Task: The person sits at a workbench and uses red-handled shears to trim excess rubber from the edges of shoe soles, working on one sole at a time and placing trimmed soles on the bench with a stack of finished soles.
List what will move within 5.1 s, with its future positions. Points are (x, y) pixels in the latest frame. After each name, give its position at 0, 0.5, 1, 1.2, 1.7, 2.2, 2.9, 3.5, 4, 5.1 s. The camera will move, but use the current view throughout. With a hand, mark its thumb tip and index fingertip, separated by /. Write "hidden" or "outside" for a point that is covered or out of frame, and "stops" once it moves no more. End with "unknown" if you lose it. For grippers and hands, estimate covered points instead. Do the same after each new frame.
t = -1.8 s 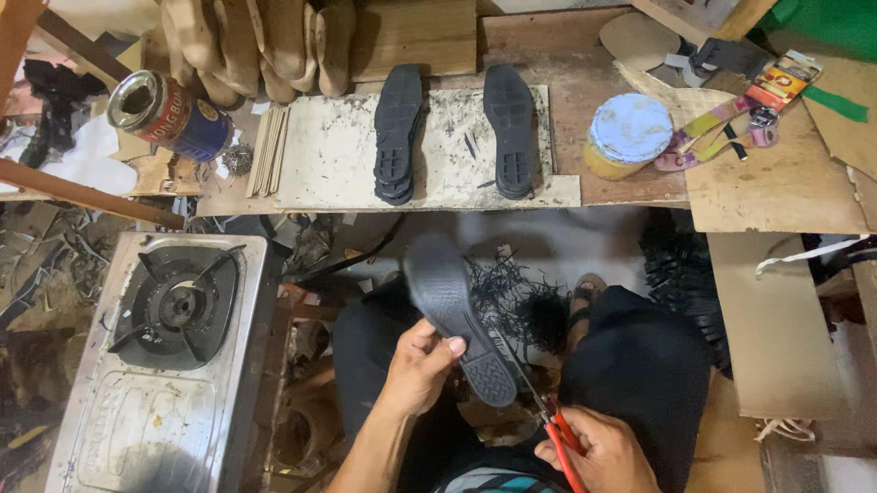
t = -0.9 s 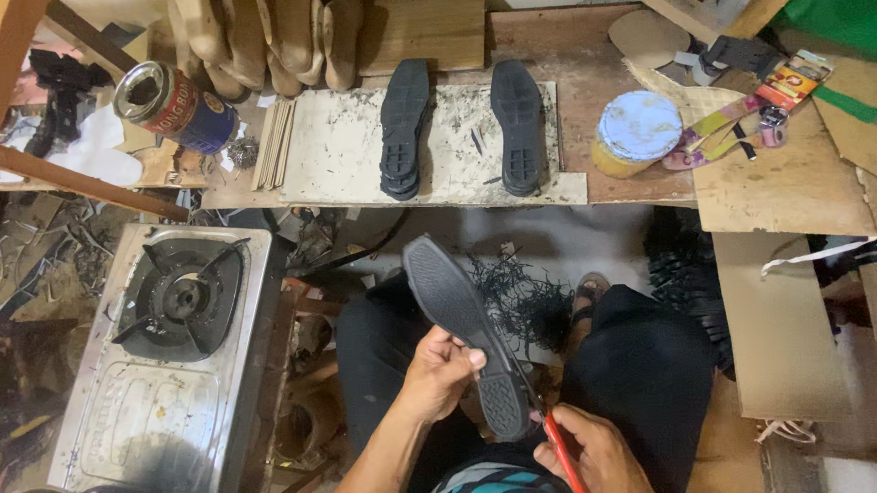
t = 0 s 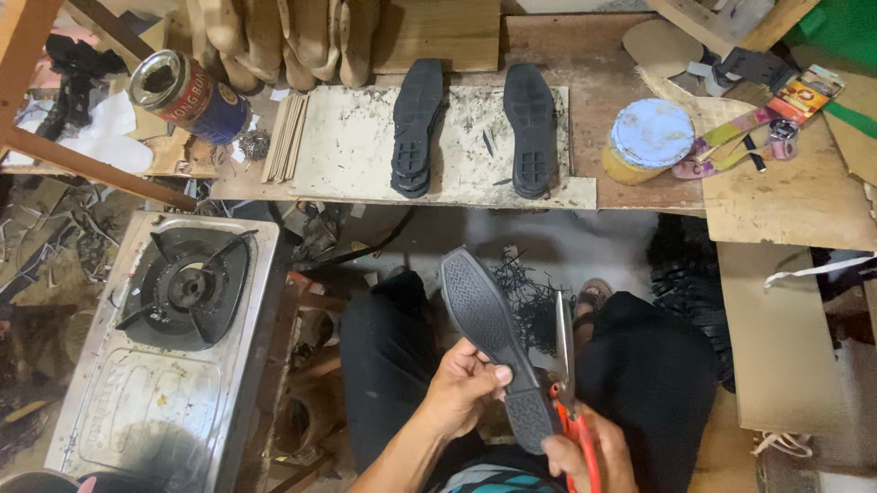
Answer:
red-handled shears: (569, 398) (547, 386) (533, 390) (534, 395) (534, 392) (536, 385) (552, 403) (567, 423) (553, 370) (533, 396)
black rubber shoe sole: (499, 345) (491, 354) (491, 368) (489, 371) (489, 375) (480, 379) (469, 382) (469, 387) (512, 395) (423, 313)
left hand: (510, 370)/(509, 341) (463, 332)/(463, 312) (467, 350)/(467, 327) (463, 353)/(465, 328) (460, 354)/(465, 333) (462, 360)/(470, 343) (460, 371)/(469, 358) (459, 381)/(472, 365) (502, 391)/(508, 361) (434, 331)/(425, 297)
right hand: (554, 440)/(543, 405) (530, 418)/(551, 387) (513, 425)/(541, 397) (520, 436)/(536, 385) (523, 430)/(541, 401) (524, 433)/(540, 378) (537, 456)/(557, 392) (570, 480)/(577, 424) (533, 407)/(556, 404) (517, 437)/(537, 384)

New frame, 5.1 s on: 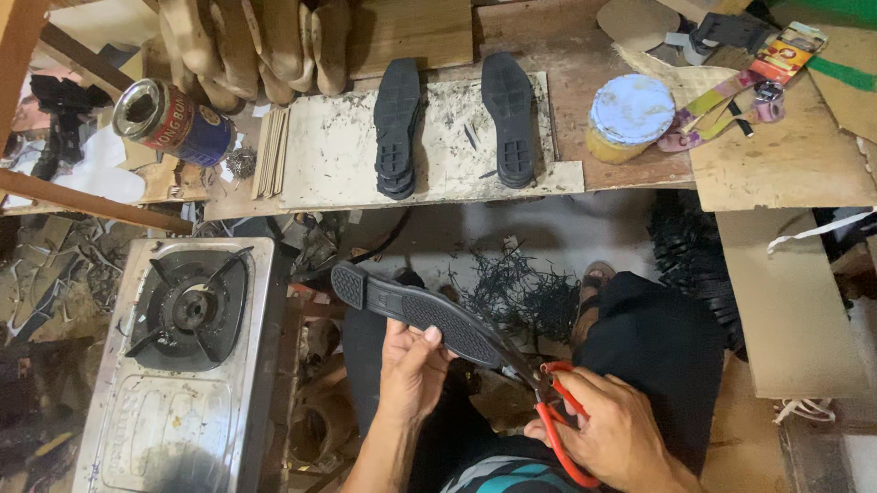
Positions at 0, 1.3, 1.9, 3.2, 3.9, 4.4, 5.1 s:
red-handled shears: (540, 385) (541, 391) (542, 397) (540, 406) (536, 408) (536, 413) (531, 398)
black rubber shoe sole: (422, 312) (430, 326) (440, 333) (454, 347) (459, 355) (465, 367) (489, 385)
left hand: (434, 329)/(423, 296) (448, 351)/(442, 319) (462, 365)/(458, 333) (463, 363)/(460, 333) (454, 351)/(449, 317) (459, 355)/(455, 318) (487, 377)/(490, 337)
right hand: (527, 427)/(543, 373) (535, 434)/(545, 387) (535, 439)/(541, 379) (535, 451)/(542, 403) (528, 450)/(530, 398) (529, 453)/(537, 426) (525, 423)/(533, 411)

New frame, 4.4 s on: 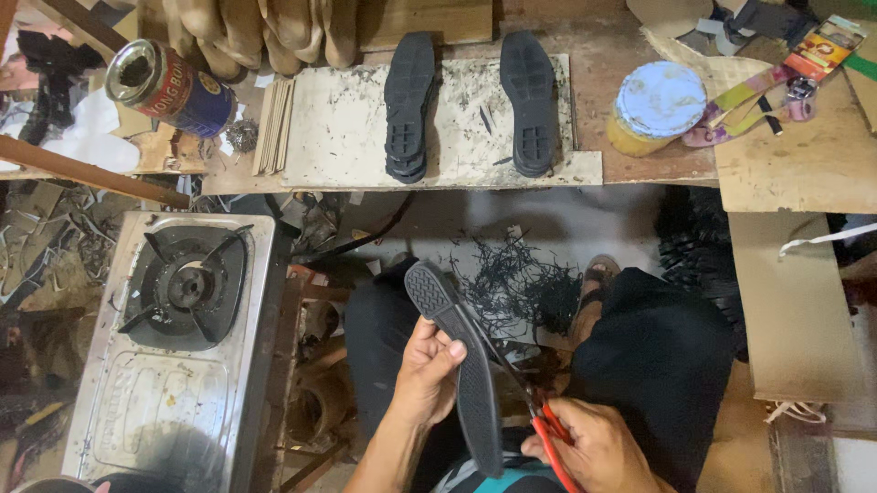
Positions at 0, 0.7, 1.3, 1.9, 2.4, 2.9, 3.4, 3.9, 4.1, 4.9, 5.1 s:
red-handled shears: (536, 407) (532, 392) (530, 375) (534, 376) (557, 393) (562, 396) (581, 420) (584, 422) (590, 414) (525, 376) (526, 374)
black rubber shoe sole: (467, 359) (491, 378) (487, 363) (498, 366) (468, 361) (483, 370) (441, 359) (448, 360) (461, 366) (479, 371) (485, 374)
left hand: (462, 346)/(459, 308) (490, 370)/(494, 329) (456, 331)/(462, 312) (478, 352)/(481, 331) (464, 358)/(472, 339) (479, 376)/(492, 358) (467, 386)/(493, 310) (468, 395)/(501, 323) (471, 386)/(490, 343) (428, 322)/(476, 296) (439, 324)/(485, 301)
right hand: (527, 446)/(536, 420) (524, 416)/(533, 404) (512, 415)/(536, 370) (513, 416)/(542, 377) (546, 445)/(564, 398) (555, 453)/(568, 385) (585, 476)/(592, 425) (592, 477)/(593, 419) (597, 469)/(600, 427) (514, 405)/(539, 381) (512, 411)/(538, 380)

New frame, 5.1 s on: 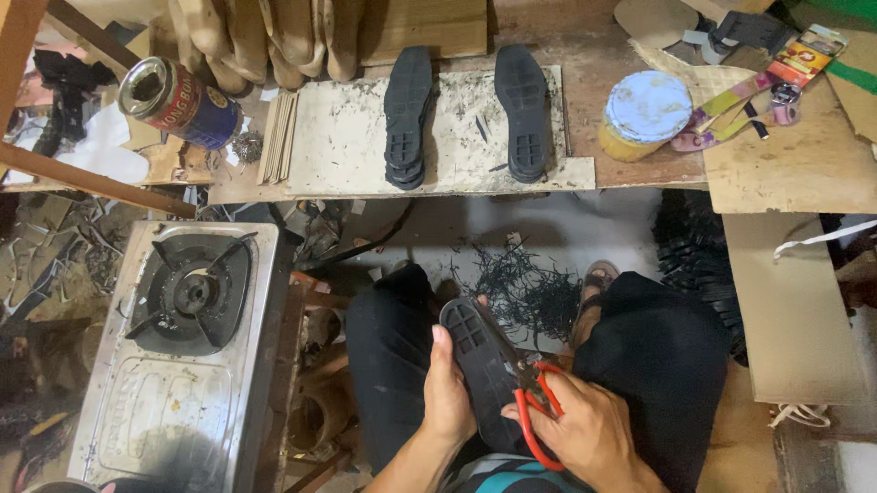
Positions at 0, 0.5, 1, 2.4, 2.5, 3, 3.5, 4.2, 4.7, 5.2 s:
red-handled shears: (525, 375) (543, 368) (569, 368) (588, 355) (588, 355) (585, 354) (587, 352) (584, 350) stops
black rubber shoe sole: (484, 375) (476, 381) (464, 400) (513, 85) (514, 86) (517, 87) (514, 103) (520, 106) stops
left hand: (438, 327)/(483, 304) (434, 322)/(486, 330) (450, 330)/(492, 344) (534, 133)/(497, 107) (538, 118)/(495, 84) (494, 66)/(487, 33) (515, 154)/(483, 128) (549, 168)/(510, 131) (545, 158)/(519, 126) (407, 138)/(383, 133)
right hand: (512, 412)/(536, 381) (534, 407)/(554, 368) (569, 409)/(591, 365) (580, 381)/(605, 351) (580, 381)/(604, 346) (581, 376)/(605, 347) (581, 376)/(605, 348) (580, 372)/(604, 345) (573, 371)/(599, 340) (575, 373)/(598, 339)

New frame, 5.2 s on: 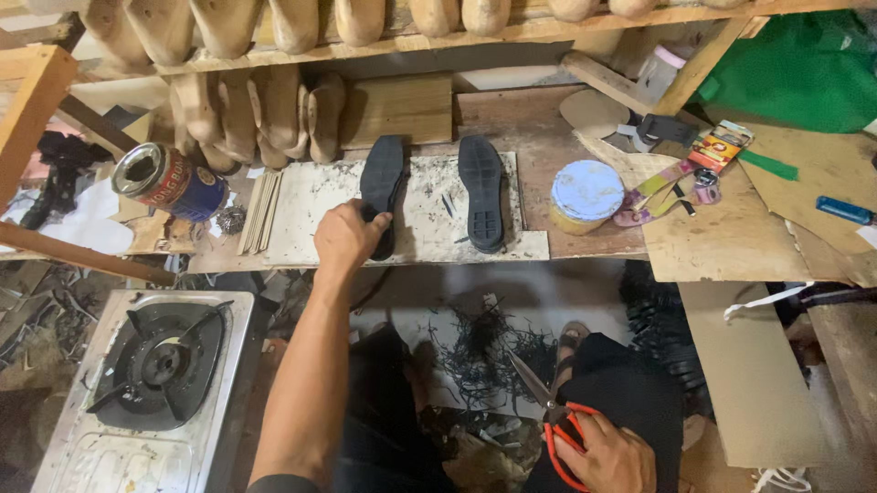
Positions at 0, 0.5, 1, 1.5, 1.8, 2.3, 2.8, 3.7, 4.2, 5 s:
red-handled shears: (555, 411) (558, 411) (552, 417) (525, 443) (515, 440) (533, 479) (528, 470) (521, 470) (520, 472) (535, 458)
black rubber shoe sole: (380, 188) (380, 192) (448, 329) (413, 352) (407, 361) (413, 368) (406, 365) (428, 385) (441, 399) (447, 404)
left hand: (381, 212)/(360, 206) (400, 215)/(372, 209) (451, 359)/(458, 325) (418, 365)/(407, 344) (422, 378)/(415, 354) (427, 400)/(424, 368) (429, 394)/(427, 365) (443, 405)/(441, 381) (451, 415)/(450, 387) (424, 382)/(425, 357)
right hand: (550, 440)/(571, 402) (557, 444)/(574, 409) (544, 437)/(548, 426) (514, 484)/(529, 439) (502, 482)/(521, 425) outside/(535, 477) outside/(529, 456) outside/(525, 462) outside/(522, 473) outside/(537, 485)

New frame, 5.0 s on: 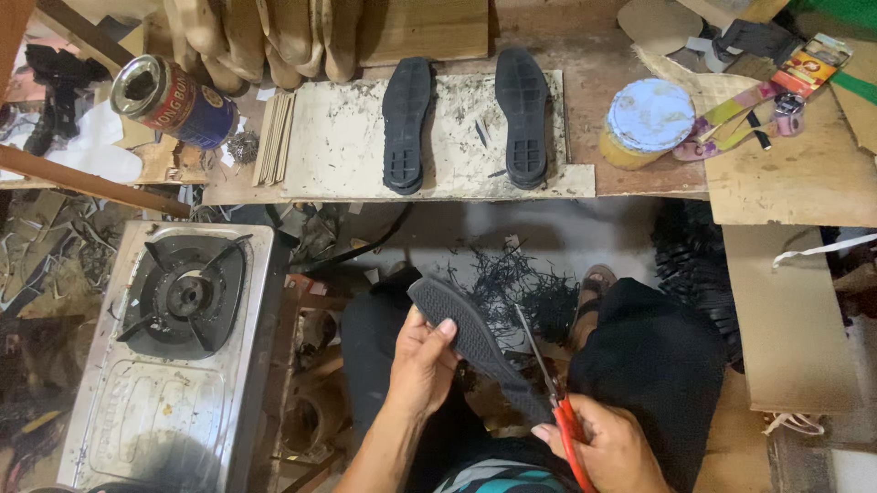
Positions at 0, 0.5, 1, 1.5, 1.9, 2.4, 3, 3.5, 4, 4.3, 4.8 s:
red-handled shears: (558, 397) (537, 387) (538, 393) (544, 397) (555, 403) (560, 404) (569, 417) (576, 416) (553, 355) (574, 340) (557, 385)
black rubber shoe sole: (477, 345) (487, 359) (490, 369) (487, 377) (480, 370) (474, 376) (473, 390) (478, 392) (524, 390) (519, 363) (422, 311)
left hand: (453, 323)/(453, 298) (473, 348)/(474, 316) (474, 360)/(479, 330) (475, 370)/(483, 340) (470, 362)/(479, 337) (470, 373)/(483, 355) (471, 387)/(488, 369) (474, 392)/(493, 371) (516, 403)/(520, 358) (495, 402)/(533, 387) (440, 338)/(434, 306)
right hand: (540, 433)/(557, 421) (521, 429)/(543, 371) (525, 438)/(543, 379) (533, 440)/(547, 381) (548, 444)/(551, 387) (552, 455)/(559, 391) (574, 469)/(573, 407) (577, 466)/(579, 416) (540, 396)/(556, 394) (543, 386)/(546, 361) (540, 429)/(558, 382)

